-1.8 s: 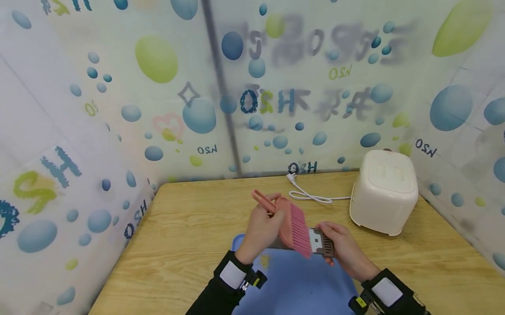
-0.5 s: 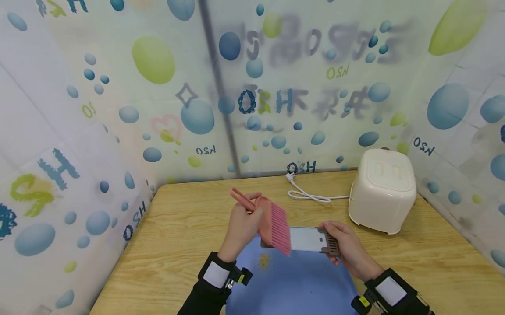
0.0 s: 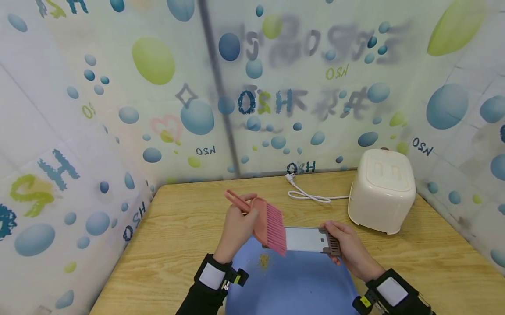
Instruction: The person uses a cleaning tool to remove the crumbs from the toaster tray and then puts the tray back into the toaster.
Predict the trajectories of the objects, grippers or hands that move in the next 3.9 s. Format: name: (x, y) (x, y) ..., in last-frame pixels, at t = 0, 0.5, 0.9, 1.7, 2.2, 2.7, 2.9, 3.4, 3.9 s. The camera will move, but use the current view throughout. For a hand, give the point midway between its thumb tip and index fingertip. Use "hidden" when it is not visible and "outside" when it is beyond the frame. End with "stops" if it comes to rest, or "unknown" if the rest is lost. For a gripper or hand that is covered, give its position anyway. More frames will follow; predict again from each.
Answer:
pink hand brush: (266, 222) (263, 223) (260, 222) (252, 224) (250, 225) (248, 229) (247, 229) (254, 216) (273, 212)
left hand: (264, 201) (260, 201) (257, 201) (250, 202) (248, 204) (247, 206) (245, 205) (251, 195) (270, 191)

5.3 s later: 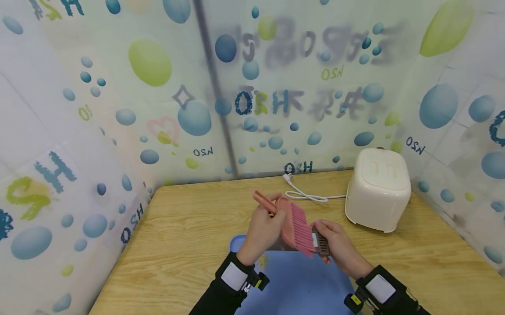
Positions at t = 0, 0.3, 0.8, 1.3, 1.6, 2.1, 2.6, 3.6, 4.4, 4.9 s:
pink hand brush: (291, 224) (288, 224) (284, 224) (277, 225) (275, 224) (272, 224) (268, 224) (257, 221) (250, 222) (250, 224)
metal toaster crumb tray with brown handle: (315, 241) (313, 240) (309, 241) (304, 241) (302, 240) (299, 240) (298, 240) (302, 239) stops
left hand: (289, 201) (285, 202) (281, 202) (273, 203) (272, 203) (268, 203) (265, 202) (254, 201) (246, 202) (245, 206)
right hand: (316, 225) (319, 225) (320, 225) (322, 225) (322, 225) (323, 225) (325, 225) (331, 224) stops

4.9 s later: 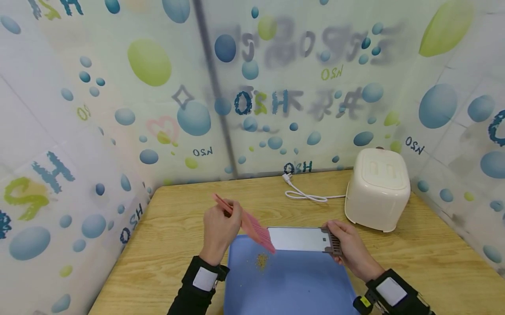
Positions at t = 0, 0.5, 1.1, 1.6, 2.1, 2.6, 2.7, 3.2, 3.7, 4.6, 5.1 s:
pink hand brush: (249, 224) (250, 226) (250, 230) (245, 230) (241, 215) (266, 211) (272, 212) (289, 222) (292, 224) (285, 225) (281, 225)
metal toaster crumb tray with brown handle: (303, 240) (302, 238) (302, 240) (302, 239) (300, 240) (298, 238) (298, 240) (321, 239) (322, 239) (314, 239) (311, 238)
left hand: (245, 206) (245, 210) (243, 215) (239, 208) (235, 193) (260, 192) (266, 193) (284, 200) (286, 202) (280, 204) (275, 204)

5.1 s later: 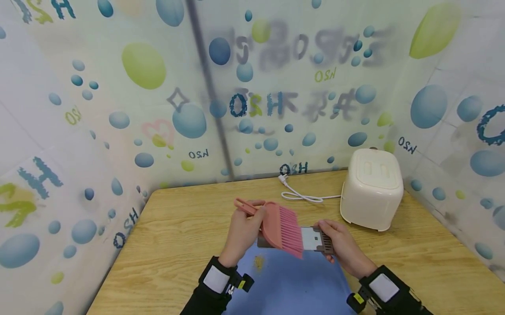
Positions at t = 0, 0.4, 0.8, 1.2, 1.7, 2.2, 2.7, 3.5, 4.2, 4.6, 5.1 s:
pink hand brush: (277, 226) (270, 227) (260, 227) (257, 227) (253, 228) (248, 227) (244, 227) (241, 228) (242, 233) (231, 227) (207, 218)
metal toaster crumb tray with brown handle: (307, 239) (301, 240) (295, 240) (295, 240) (295, 240) (295, 239) (297, 240) (297, 238) (298, 238) stops
left hand: (271, 205) (265, 206) (256, 206) (253, 206) (247, 207) (242, 207) (237, 208) (236, 209) (236, 211) (226, 209) (210, 212)

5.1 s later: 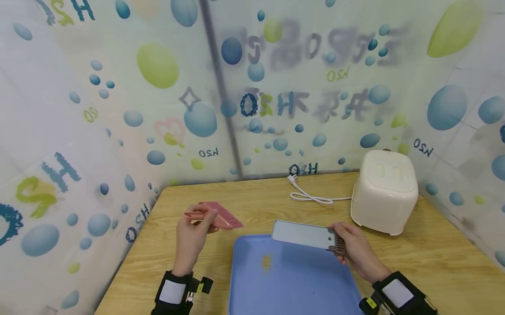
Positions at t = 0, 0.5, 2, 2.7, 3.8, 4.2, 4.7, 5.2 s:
pink hand brush: (216, 216) (201, 225) (200, 241) (201, 246) stops
metal toaster crumb tray with brown handle: (307, 235) (306, 234) (307, 230) (306, 228) (318, 220) (331, 220) (349, 222) (336, 216)
left hand: (219, 210) (205, 220) (200, 255) (205, 265) (212, 245) (239, 223) (299, 219) (341, 242)
right hand: (337, 225) (336, 224) (337, 223) (336, 225) (346, 226) (361, 229) (378, 234) (359, 232)

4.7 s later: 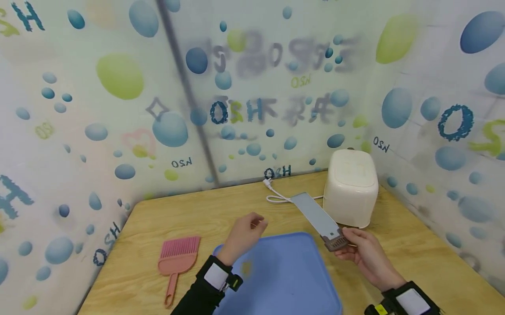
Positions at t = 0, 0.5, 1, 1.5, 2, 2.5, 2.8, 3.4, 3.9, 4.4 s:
metal toaster crumb tray with brown handle: (319, 219) (307, 214) (306, 212) (321, 215) (344, 230) (354, 234) (359, 238) (366, 251) (364, 257) (361, 257)
left hand: (273, 221) (313, 239) (311, 235) (321, 238) (340, 255) (332, 202) (345, 188) (363, 188) stops
right hand: (345, 228) (328, 228) (323, 228) (337, 237) (361, 259) (375, 263) (382, 269) (392, 279) (388, 285) (378, 281)

